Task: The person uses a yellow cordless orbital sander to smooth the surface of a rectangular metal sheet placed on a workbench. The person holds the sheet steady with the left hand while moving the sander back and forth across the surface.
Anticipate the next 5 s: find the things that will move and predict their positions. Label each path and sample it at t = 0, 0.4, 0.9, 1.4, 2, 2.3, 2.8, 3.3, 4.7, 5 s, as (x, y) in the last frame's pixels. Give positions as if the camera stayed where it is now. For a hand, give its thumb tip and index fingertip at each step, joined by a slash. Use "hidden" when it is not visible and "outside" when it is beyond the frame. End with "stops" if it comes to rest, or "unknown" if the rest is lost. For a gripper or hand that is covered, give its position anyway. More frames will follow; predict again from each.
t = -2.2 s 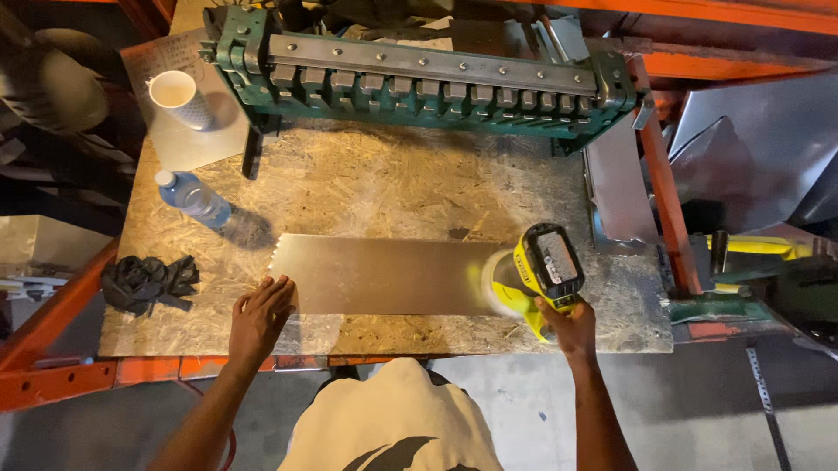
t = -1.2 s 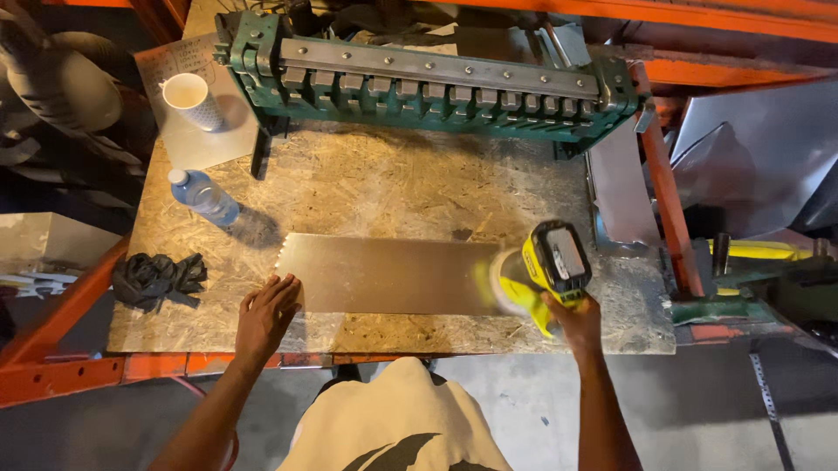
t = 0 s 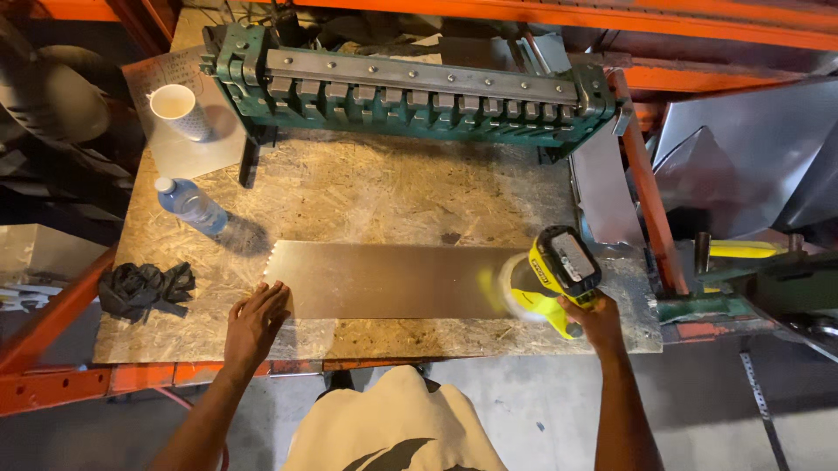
yellow cordless orbital sander: (551, 279) (544, 277) (533, 275) (529, 278) (524, 267) (509, 277) (506, 274) (508, 267) (476, 270) (470, 277)
right hand: (553, 298)/(566, 300) (548, 299)/(561, 301) (534, 299)/(548, 295) (533, 302)/(544, 299) (519, 287)/(530, 287) (513, 301)/(526, 297) (507, 299)/(521, 295) (502, 292)/(516, 291) (461, 286)/(478, 275) (470, 302)/(483, 294)

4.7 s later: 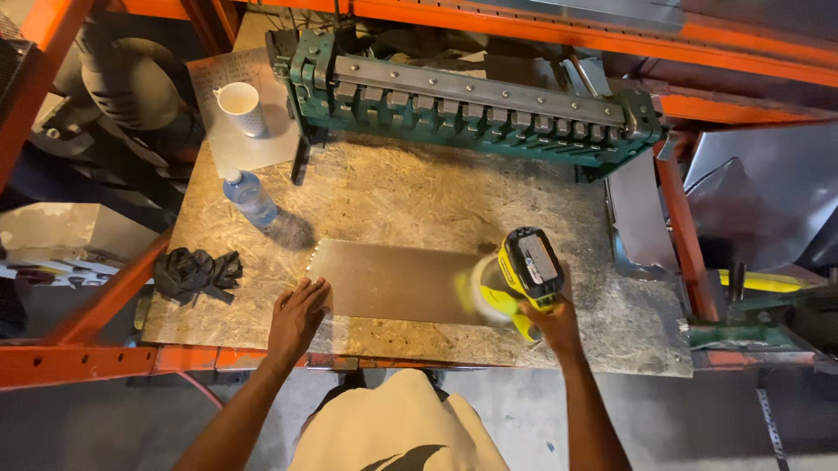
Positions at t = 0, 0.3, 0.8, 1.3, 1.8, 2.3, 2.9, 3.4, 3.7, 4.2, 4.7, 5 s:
yellow cordless orbital sander: (520, 280) (509, 287) (496, 285) (493, 279) (487, 275) (466, 276) (454, 282) (440, 281) (432, 276) (428, 275) (415, 285) (416, 270)
right hand: (505, 295)/(521, 285) (509, 312)/(521, 305) (497, 312)/(508, 302) (490, 305)/(501, 301) (480, 301)/(493, 293) (466, 303)/(476, 297) (459, 313)/(472, 302) (444, 309)/(459, 303) (435, 303)/(446, 305) (427, 302)/(439, 299) (416, 315)/(433, 305) (408, 298)/(427, 298)

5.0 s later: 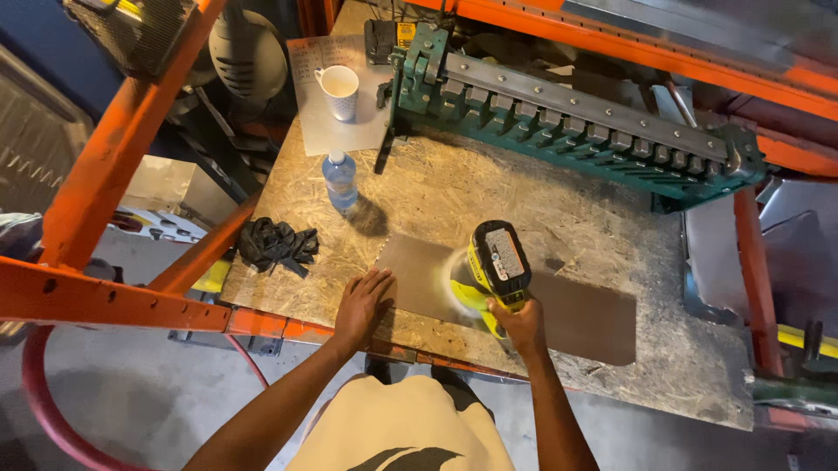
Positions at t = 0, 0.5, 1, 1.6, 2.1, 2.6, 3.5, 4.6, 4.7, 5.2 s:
yellow cordless orbital sander: (491, 275) (481, 274) (467, 277) (463, 270) (449, 264) (423, 266) (411, 267) (402, 265) (404, 266) (422, 246)
left hand: (392, 303)/(394, 279) (391, 304)/(391, 277) (380, 299)/(387, 279) (374, 301)/(376, 275) (370, 298)/(367, 274) (368, 296)/(364, 287) (357, 306)/(357, 304) (351, 304)/(351, 300) (353, 303)/(351, 297) (363, 303)/(354, 289)
right hand: (481, 301)/(497, 304) (483, 303)/(492, 293) (469, 308)/(481, 300) (462, 299)/(479, 278) (450, 295)/(459, 282) (431, 297)/(439, 287) (430, 304)/(443, 296) (423, 301)/(431, 298) (434, 300)/(442, 297) (430, 273)/(438, 262)

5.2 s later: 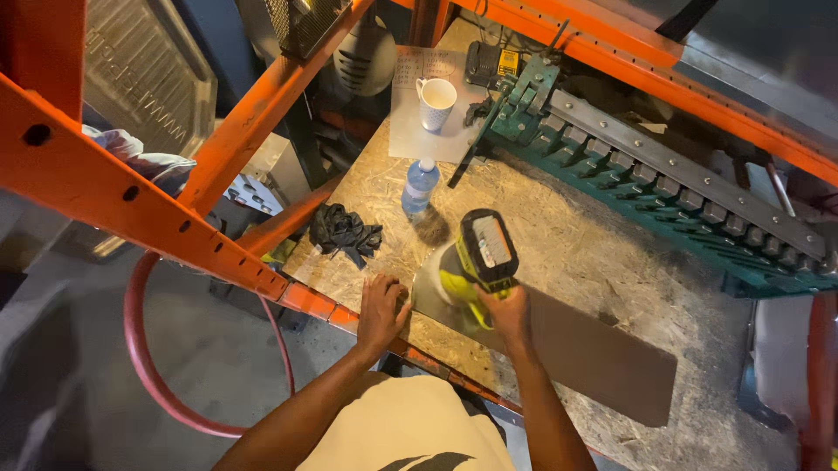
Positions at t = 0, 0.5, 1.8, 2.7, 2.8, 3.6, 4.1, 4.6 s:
yellow cordless orbital sander: (478, 266) (472, 260) (468, 282) (494, 291) (506, 287) (507, 303) (518, 311) (531, 312)
left hand: (410, 307)/(404, 291) (401, 304)/(404, 295) (406, 297)/(405, 289) (419, 299)/(416, 289) (419, 301)/(417, 290) (422, 302)/(418, 291) (421, 302)/(425, 287) (421, 300)/(425, 290)
right hand: (481, 295)/(490, 286) (474, 289)/(485, 288) (473, 319)/(486, 313) (494, 324)/(503, 320) (501, 315)/(510, 308) (508, 339)/(517, 332) (524, 346)/(534, 332) (536, 348)/(544, 333)

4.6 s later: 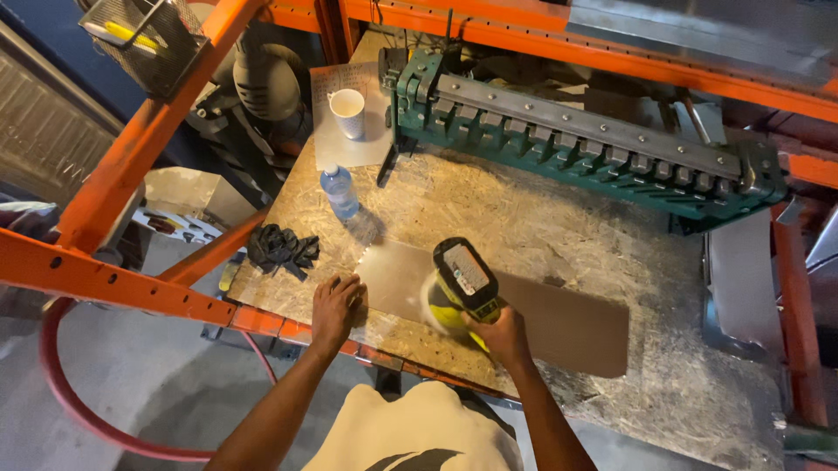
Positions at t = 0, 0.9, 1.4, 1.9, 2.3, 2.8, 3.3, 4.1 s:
yellow cordless orbital sander: (460, 289) (493, 295) (501, 300) (520, 300) (525, 303) (539, 313) (561, 312) (578, 319)
left hand: (362, 299)/(365, 289) (368, 302)/(365, 287) (377, 304)/(363, 288) stops
right hand: (468, 322)/(477, 306) (502, 327)/(511, 308) (505, 332)/(520, 318) (527, 333)/(532, 329) (530, 330)/(543, 326) (542, 340)/(555, 338) (563, 336)/(570, 339) (575, 346)/(589, 340)

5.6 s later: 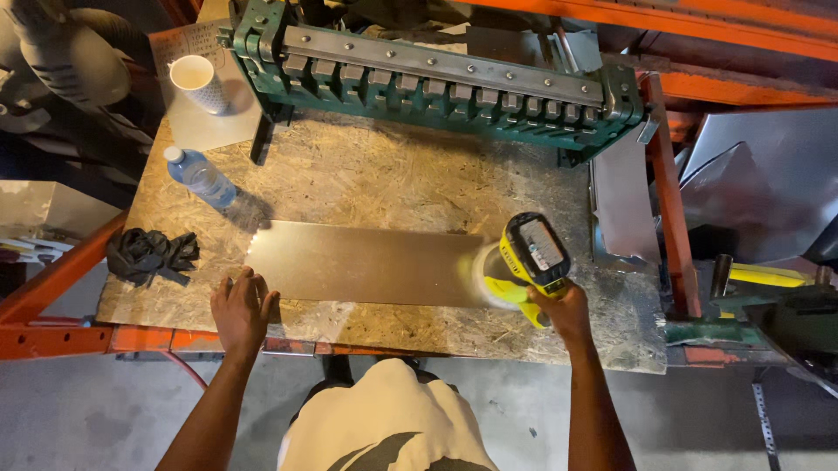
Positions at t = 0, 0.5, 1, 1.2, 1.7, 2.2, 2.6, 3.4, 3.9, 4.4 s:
yellow cordless orbital sander: (524, 266) (536, 267) (544, 256) (533, 260) (536, 263) (532, 265) (526, 263) (508, 260) (500, 264) (476, 270)
right hand: (524, 290)/(539, 291) (536, 288)/(549, 292) (538, 278)/(550, 282) (533, 284)/(545, 284) (536, 289)/(549, 284) (535, 292)/(549, 285) (527, 292)/(541, 283) (507, 282)/(519, 284) (498, 288)/(512, 289) (476, 295)/(490, 295)

